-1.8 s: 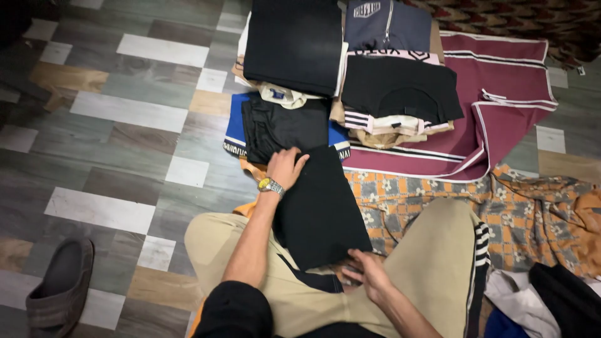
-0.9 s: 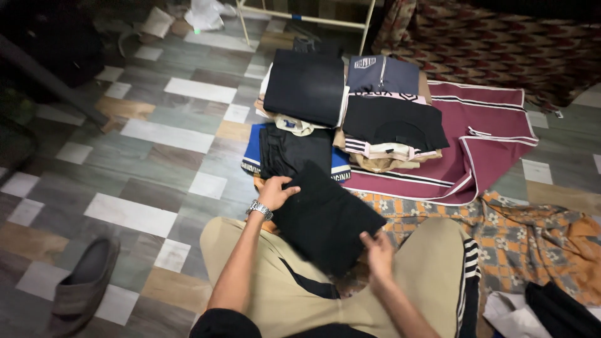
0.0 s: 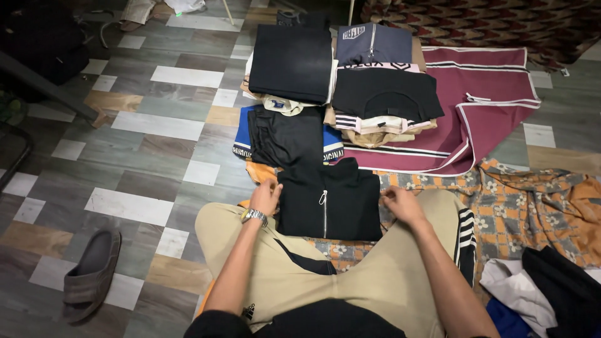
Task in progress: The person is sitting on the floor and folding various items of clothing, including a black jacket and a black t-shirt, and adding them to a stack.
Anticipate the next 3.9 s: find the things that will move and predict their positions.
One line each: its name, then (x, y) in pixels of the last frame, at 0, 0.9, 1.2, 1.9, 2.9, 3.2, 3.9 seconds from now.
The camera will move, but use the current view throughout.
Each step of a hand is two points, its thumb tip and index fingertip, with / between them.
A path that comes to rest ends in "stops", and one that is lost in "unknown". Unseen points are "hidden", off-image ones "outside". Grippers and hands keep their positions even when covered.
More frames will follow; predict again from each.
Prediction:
left hand: (280, 185)/(276, 185) (288, 166)/(283, 169) (275, 161)/(273, 167) (285, 195)/(276, 199) (277, 175)/(271, 175) (277, 172)/(276, 170) (286, 156)/(281, 159)
right hand: (382, 199)/(382, 195) (366, 167)/(376, 174) (376, 166)/(386, 175) (376, 201)/(382, 198) (380, 174)/(391, 172) (383, 175)/(380, 174) (363, 167)/(375, 171)

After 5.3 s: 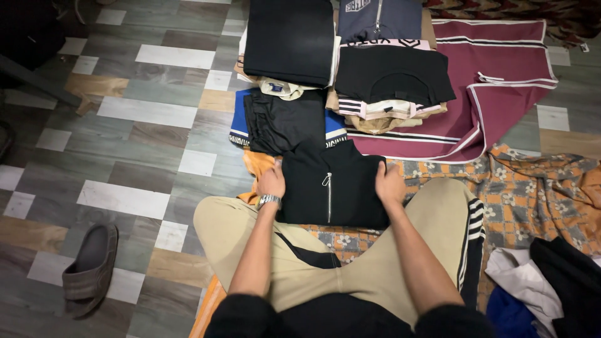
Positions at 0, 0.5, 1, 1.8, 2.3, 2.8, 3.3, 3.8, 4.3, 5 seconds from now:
left hand: (278, 162)/(278, 174) (281, 193)/(279, 198) (275, 199)/(273, 201) (294, 196)/(286, 193) (279, 190)/(279, 190) (288, 181)/(281, 196) (283, 178)/(280, 190) (278, 206)/(276, 192) (278, 196)/(275, 195) (283, 185)/(279, 187)
right hand: (382, 163)/(388, 172) (393, 187)/(390, 194) (388, 193)/(385, 195) (385, 191)/(381, 195) (384, 193)/(381, 196) (385, 187)/(385, 193) (391, 182)/(388, 191) (372, 185)/(384, 191) (377, 187)/(385, 190) (382, 187)/(383, 191)

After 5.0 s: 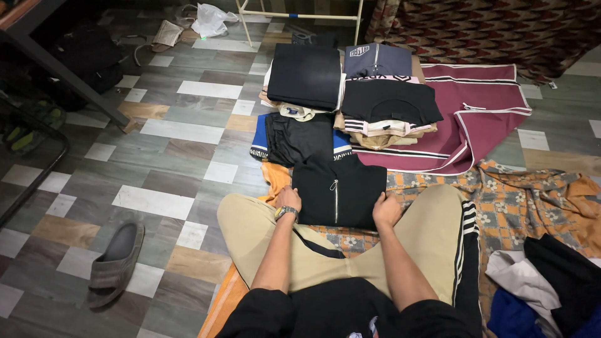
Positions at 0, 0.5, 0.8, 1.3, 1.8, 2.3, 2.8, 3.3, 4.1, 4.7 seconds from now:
left hand: (295, 188)/(291, 191) (298, 183)/(297, 196) (297, 173)/(298, 182) (289, 168)/(298, 170) (295, 178)/(293, 189) (300, 165)/(302, 177) (295, 169)/(295, 179) (303, 176)/(299, 185) (327, 180)/(317, 164) (296, 181)/(290, 185)
right hand: (383, 193)/(385, 197) (383, 189)/(385, 201) (382, 177)/(382, 190) (383, 165)/(376, 172) (380, 185)/(382, 195) (381, 164)/(379, 177) (382, 171)/(383, 184) (381, 177)/(387, 184) (353, 172)/(362, 160) (388, 183)/(393, 185)

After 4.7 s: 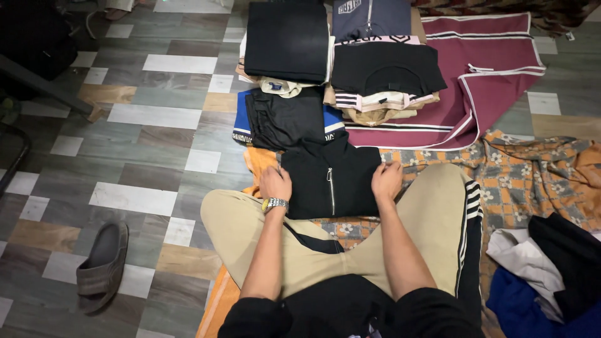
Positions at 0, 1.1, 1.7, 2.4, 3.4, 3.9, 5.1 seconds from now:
black zip-neck jacket: (331, 179) (334, 178) (330, 164) (334, 168) (332, 168) (357, 125) (387, 43)
left hand: (282, 169)/(277, 173) (286, 172)/(282, 178) (286, 153)/(292, 156) (287, 154)/(291, 157) (291, 170)/(288, 176) (297, 107)/(295, 110) (371, 48)/(368, 26)
right hand: (383, 164)/(388, 165) (378, 164)/(382, 171) (376, 150)/(374, 155) (380, 151)/(377, 154) (374, 159)/(377, 171) (424, 106)/(418, 117) (408, 41)/(416, 22)

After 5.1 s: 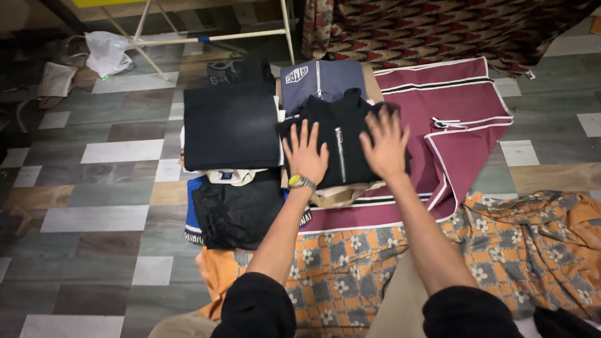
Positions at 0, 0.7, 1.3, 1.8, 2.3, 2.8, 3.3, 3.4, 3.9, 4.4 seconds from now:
black zip-neck jacket: (340, 141) (342, 159) stops
left hand: (324, 146)/(316, 123) (324, 201)/(306, 173) (440, 332)/(442, 307) outside outside outside outside outside outside outside
right hand: (363, 135)/(368, 114) (358, 209)/(362, 179) outside/(405, 316) outside outside outside outside unknown

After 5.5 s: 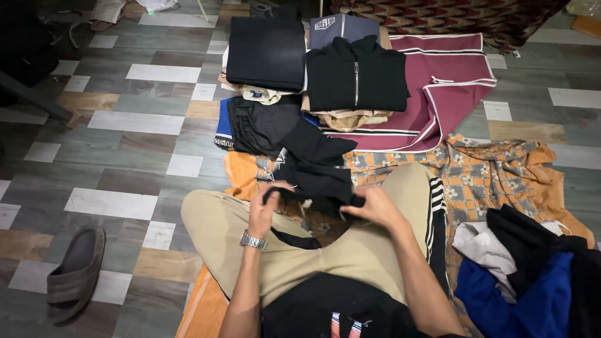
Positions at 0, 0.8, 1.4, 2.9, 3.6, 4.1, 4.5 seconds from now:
black t-shirt with white graphic: (315, 174) (344, 193) (342, 125) (317, 187) (314, 190) (316, 186) (319, 188)
left hand: (278, 188)/(285, 189) (298, 220)/(280, 206) (234, 147)/(255, 121) (246, 254)/(253, 240) (294, 200)/(292, 197) (288, 203)/(287, 198) (277, 208)/(276, 198)
right hand: (346, 203)/(350, 200) (423, 164)/(417, 174) (457, 116)/(439, 92) (409, 240)/(401, 222) (376, 207)/(378, 181) (372, 197)/(380, 181) (376, 197)/(384, 179)

